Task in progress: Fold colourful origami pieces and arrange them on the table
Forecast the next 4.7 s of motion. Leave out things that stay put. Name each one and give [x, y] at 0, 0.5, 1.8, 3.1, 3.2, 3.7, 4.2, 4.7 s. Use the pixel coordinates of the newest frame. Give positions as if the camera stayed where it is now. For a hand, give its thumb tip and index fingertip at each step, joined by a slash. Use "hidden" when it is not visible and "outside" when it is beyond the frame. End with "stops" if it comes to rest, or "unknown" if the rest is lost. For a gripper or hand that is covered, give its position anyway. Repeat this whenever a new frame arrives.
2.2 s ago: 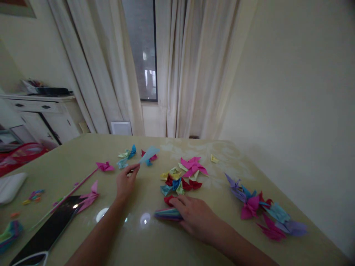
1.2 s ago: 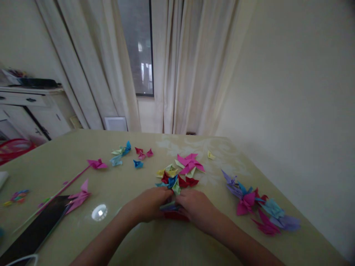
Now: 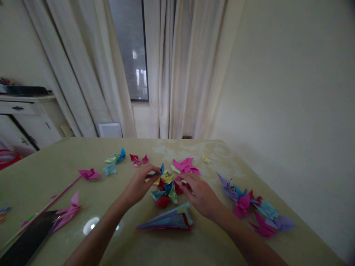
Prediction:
small blue origami boat: [160, 171] [163, 185] stops
small magenta origami boat: [145, 160] [145, 159] [162, 199] stops
small red origami boat: [134, 158] [134, 158] [133, 157] [161, 175] stops
light blue paper crane: [110, 169] [110, 169] [110, 169] [116, 166] [116, 165] [152, 175] [147, 177] [148, 167]
left hand: [158, 175]/[160, 175] [144, 163]/[146, 160] [138, 164]/[140, 160] [116, 163]/[114, 157] [118, 163]/[117, 160] [164, 156]/[163, 156] [147, 176]/[145, 174] [147, 169]/[145, 171]
right hand: [181, 186]/[175, 178] [179, 187]/[174, 182] [181, 173]/[177, 173] [182, 167]/[179, 162] [180, 167]/[177, 161] [163, 174]/[165, 162] [165, 175]/[163, 169] [170, 170]/[167, 166]

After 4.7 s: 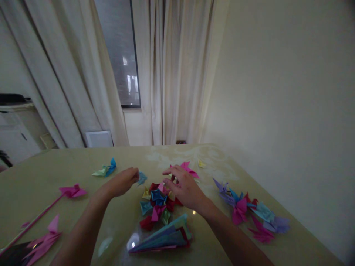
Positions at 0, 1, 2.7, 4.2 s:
light blue paper crane: [141, 178] [223, 210] stops
pale green paper crane: [101, 172] [101, 172] hidden [155, 171]
bright blue paper crane: [112, 167] [112, 167] hidden [202, 163]
left hand: [140, 180]/[138, 183] [105, 181]/[102, 178] unknown
right hand: [164, 180]/[162, 175] [232, 179]/[231, 178] [228, 174]/[228, 179] [182, 158]/[181, 159]

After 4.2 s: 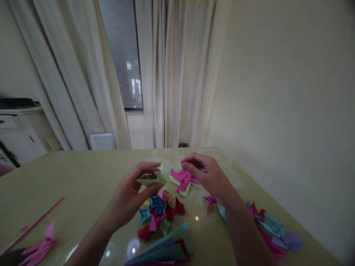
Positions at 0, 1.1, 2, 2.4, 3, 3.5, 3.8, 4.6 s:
stack of colourful paper planes: [164, 250] [164, 250] [164, 250] [164, 250] [164, 250] [164, 250] [167, 243] outside
pale green paper crane: [151, 180] [215, 215] stops
bright blue paper crane: [202, 171] [238, 212] stops
light pink paper crane: [42, 246] [42, 246] [42, 246] [80, 228] [135, 201] [190, 193] [223, 198] [224, 199]
left hand: [161, 183]/[159, 166] [136, 178]/[137, 171] unknown
right hand: [182, 164]/[181, 165] [223, 184]/[224, 179] [218, 170]/[218, 167] [193, 169]/[194, 164] [158, 186]/[154, 179] [200, 196]/[195, 188] [228, 203]/[224, 197] outside/[176, 228]

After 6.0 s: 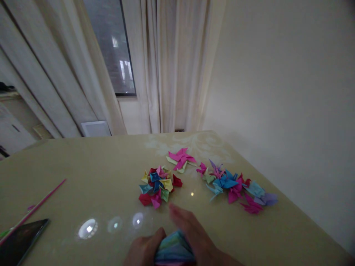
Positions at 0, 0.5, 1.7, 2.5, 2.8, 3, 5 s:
stack of colourful paper planes: [174, 250] [172, 255] [177, 227] [181, 242] [181, 241] [180, 245] [174, 249]
right hand: outside/[177, 213] outside/[175, 225] [184, 234]/[178, 221] [191, 265]/[171, 233] [185, 257]/[169, 231] [181, 262]/[166, 229] [171, 245]/[178, 241]

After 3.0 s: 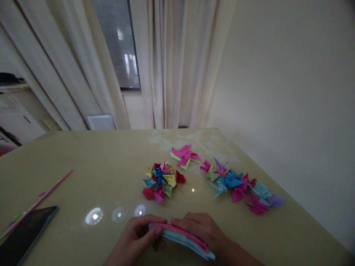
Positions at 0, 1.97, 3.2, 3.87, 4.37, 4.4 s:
stack of colourful paper planes: [182, 239] [176, 242] [171, 245] [171, 242] [171, 234] [171, 234]
left hand: [161, 229]/[165, 225] [168, 252]/[177, 235] [146, 244]/[156, 247] [146, 239]/[158, 242] [159, 236]/[161, 232] [159, 236]/[160, 234]
right hand: [182, 255]/[168, 222] [173, 238]/[179, 234] [172, 240]/[174, 234] [176, 233]/[174, 230] [183, 230]/[179, 232] [183, 231]/[178, 231]

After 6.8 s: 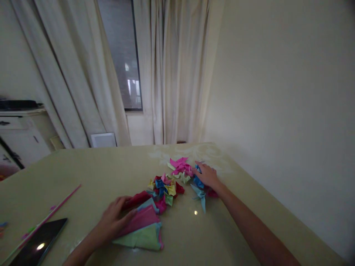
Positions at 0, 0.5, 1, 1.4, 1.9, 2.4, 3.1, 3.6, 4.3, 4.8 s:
stack of colourful paper planes: [140, 223] [165, 213] [156, 181] [164, 170] [152, 177] [157, 173] [170, 169] hidden hidden hidden
light blue paper crane: [200, 195] [197, 200] [201, 205] stops
bright blue paper crane: [198, 180] [182, 191] [186, 199] [186, 199] [186, 199] hidden hidden hidden hidden hidden
light pink paper crane: [175, 177] [158, 175] hidden hidden hidden hidden hidden hidden hidden hidden
bunch of colourful paper cranes: [204, 185] [178, 188] [194, 189] stops
pink paper plane: hidden hidden hidden [171, 161] [178, 154] [161, 193] stops
pink and lilac paper planes: hidden hidden [165, 194] [183, 175] [191, 171] [185, 181] stops
red paper plane: [136, 199] [146, 183] [157, 163] [156, 150] [157, 159] [151, 165] [171, 166] [174, 168] [184, 173] [184, 173]
pink paper plane: hidden hidden hidden hidden hidden hidden hidden [151, 158] [143, 182] [143, 182]
pale green paper plane: [141, 238] [166, 217] [149, 178] [156, 171] [152, 177] [161, 174] [173, 189] [173, 189] [172, 190] [181, 154]
pale teal paper plane: hidden hidden hidden hidden hidden hidden [165, 178] [165, 178] [159, 175] [156, 173]
left hand: [134, 211]/[134, 199] [158, 225]/[165, 200] [155, 179]/[149, 168] [160, 162]/[155, 159] [156, 166]/[154, 166] [165, 169]/[157, 163] [167, 168]/[162, 172] [150, 159]/[147, 160] [162, 183]/[163, 185] [152, 170]/[151, 167]
right hand: [192, 169]/[195, 163] [165, 184]/[161, 166] [161, 181]/[160, 167] [177, 159]/[178, 162] [189, 151]/[188, 155] [176, 162]/[177, 158] [174, 169]/[172, 167] [181, 159]/[179, 159] [180, 164]/[178, 159] [181, 160]/[182, 158]

